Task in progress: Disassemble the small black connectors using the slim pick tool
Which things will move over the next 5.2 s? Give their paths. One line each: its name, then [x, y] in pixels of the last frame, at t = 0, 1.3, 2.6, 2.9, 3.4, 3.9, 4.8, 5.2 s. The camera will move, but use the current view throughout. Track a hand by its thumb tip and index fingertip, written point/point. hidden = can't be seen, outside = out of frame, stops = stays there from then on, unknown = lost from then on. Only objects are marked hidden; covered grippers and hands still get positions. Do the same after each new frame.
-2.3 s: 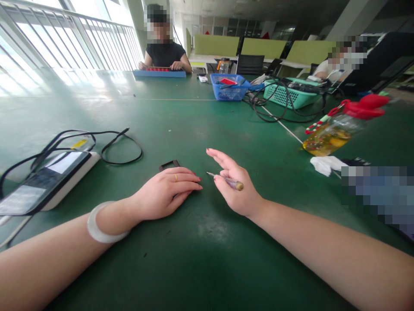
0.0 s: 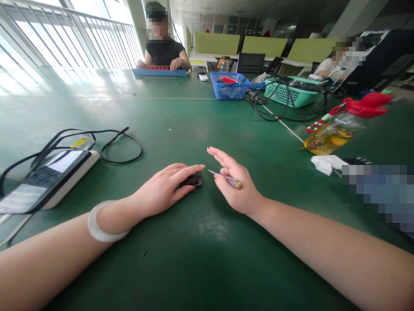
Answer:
slim clear-handled pick tool: [228, 179] [231, 186] [225, 198] [235, 182] [233, 183] [231, 182] [217, 167] [224, 177]
black rectangular plastic frame: [192, 180] [192, 182] [193, 183] [192, 181] [180, 160] [178, 168] stops
left hand: [197, 192]/[207, 173] [199, 196]/[204, 171] [199, 200]/[203, 173] [198, 194]/[201, 167] [186, 171]/[187, 156] [185, 176]/[188, 169] [190, 176]/[196, 168] [187, 174]/[194, 162]
right hand: [221, 183]/[214, 155] [221, 185]/[223, 196] [211, 208]/[214, 213] [225, 182]/[220, 190] [247, 176]/[223, 178] [226, 184]/[223, 196] [218, 180]/[210, 169] [222, 187]/[220, 189]

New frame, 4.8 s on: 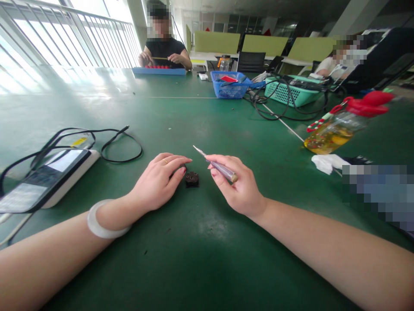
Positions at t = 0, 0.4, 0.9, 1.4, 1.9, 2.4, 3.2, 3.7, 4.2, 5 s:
slim clear-handled pick tool: [217, 166] [224, 176] [226, 177] [227, 183] [228, 173] [229, 170] [225, 160] [224, 161] [222, 161] [227, 163]
left hand: [190, 175]/[196, 167] [187, 173]/[194, 161] [177, 172]/[190, 164] [197, 187]/[196, 170] [199, 192]/[201, 176] [199, 192]/[203, 178] stops
right hand: [218, 179]/[210, 168] [222, 186]/[220, 188] [224, 189]/[223, 192] [223, 194]/[221, 196] [227, 183]/[223, 183] [228, 179]/[224, 181] [235, 152]/[230, 164] [235, 153]/[231, 165] [231, 153]/[229, 163] [233, 159]/[230, 172]

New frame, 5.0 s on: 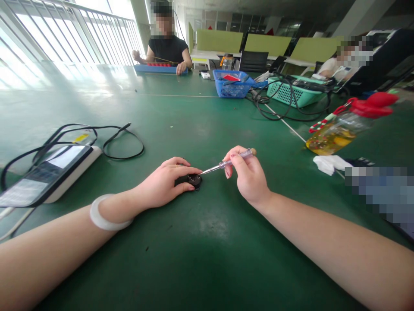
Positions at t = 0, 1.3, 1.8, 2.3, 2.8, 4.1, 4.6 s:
right hand: [235, 158]/[232, 170] [233, 159]/[229, 170] [231, 165]/[241, 146] [235, 165]/[245, 146] [236, 167]/[245, 148] [237, 150]/[241, 140] [240, 158]/[243, 144]

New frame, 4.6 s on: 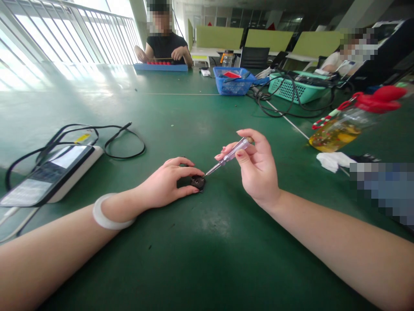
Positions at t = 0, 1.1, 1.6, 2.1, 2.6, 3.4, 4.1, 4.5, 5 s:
slim clear-handled pick tool: [230, 155] [223, 158] [222, 159] [228, 164] [231, 164] [225, 171] [226, 167] stops
black rectangular plastic frame: [184, 164] [184, 164] [184, 164] [184, 164] [184, 164] [183, 163] [182, 163] [190, 161] [195, 174]
small black connector housing: [197, 182] [198, 185] [197, 182] [194, 174] stops
left hand: [203, 196]/[207, 182] [204, 199]/[208, 183] [204, 197]/[208, 182] [202, 190]/[202, 170] [188, 171]/[189, 159] [197, 183]/[200, 170] [187, 173]/[189, 157] [196, 174]/[198, 157] [200, 185]/[208, 170]
right hand: [242, 156]/[245, 141] [234, 152]/[237, 145] [235, 152]/[240, 153] [241, 147]/[243, 150] [235, 173]/[235, 161] [226, 184]/[230, 172] [226, 177]/[225, 168] stops

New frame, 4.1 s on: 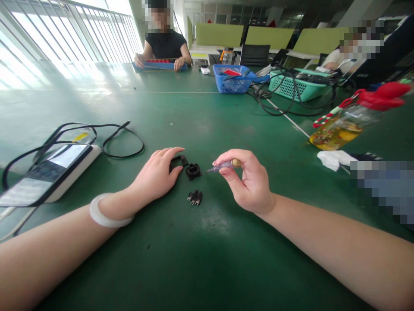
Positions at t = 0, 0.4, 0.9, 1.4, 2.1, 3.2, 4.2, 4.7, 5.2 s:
slim clear-handled pick tool: [225, 165] [225, 165] [224, 165] [224, 165] [223, 165] [206, 151] [207, 147] [204, 148] [201, 149]
black rectangular plastic frame: [180, 162] [188, 160] [194, 172] [198, 172] [195, 173] [192, 171] stops
left hand: [186, 172]/[188, 155] [195, 172]/[197, 156] [199, 184]/[207, 168] [203, 207]/[211, 199] [202, 175]/[201, 170] [208, 186]/[206, 165] [209, 186]/[208, 167] stops
right hand: [225, 176]/[224, 166] [224, 175]/[224, 166] [224, 176]/[225, 167] [225, 175]/[224, 167] [224, 177]/[224, 165] [210, 169]/[203, 166] [208, 168]/[204, 166] [208, 171]/[202, 168] [209, 172]/[203, 173]

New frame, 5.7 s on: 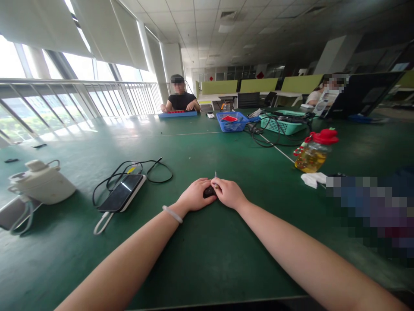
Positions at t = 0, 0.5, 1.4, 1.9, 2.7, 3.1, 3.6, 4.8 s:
slim clear-handled pick tool: [215, 177] [216, 178] [216, 177] [215, 179] [216, 180] [218, 178] [220, 179] [223, 183]
left hand: [221, 204]/[223, 192] [220, 204]/[223, 192] [220, 203]/[222, 192] [221, 203]/[223, 192] [222, 205]/[222, 190] [216, 206]/[217, 185] [214, 201]/[217, 193] [214, 203]/[217, 193]
right hand: [220, 193]/[217, 194] [220, 194]/[217, 195] [220, 194]/[216, 194] [220, 194]/[217, 194] [220, 194]/[217, 193] [221, 192]/[219, 191] [222, 187]/[218, 184] [229, 191]/[225, 189]

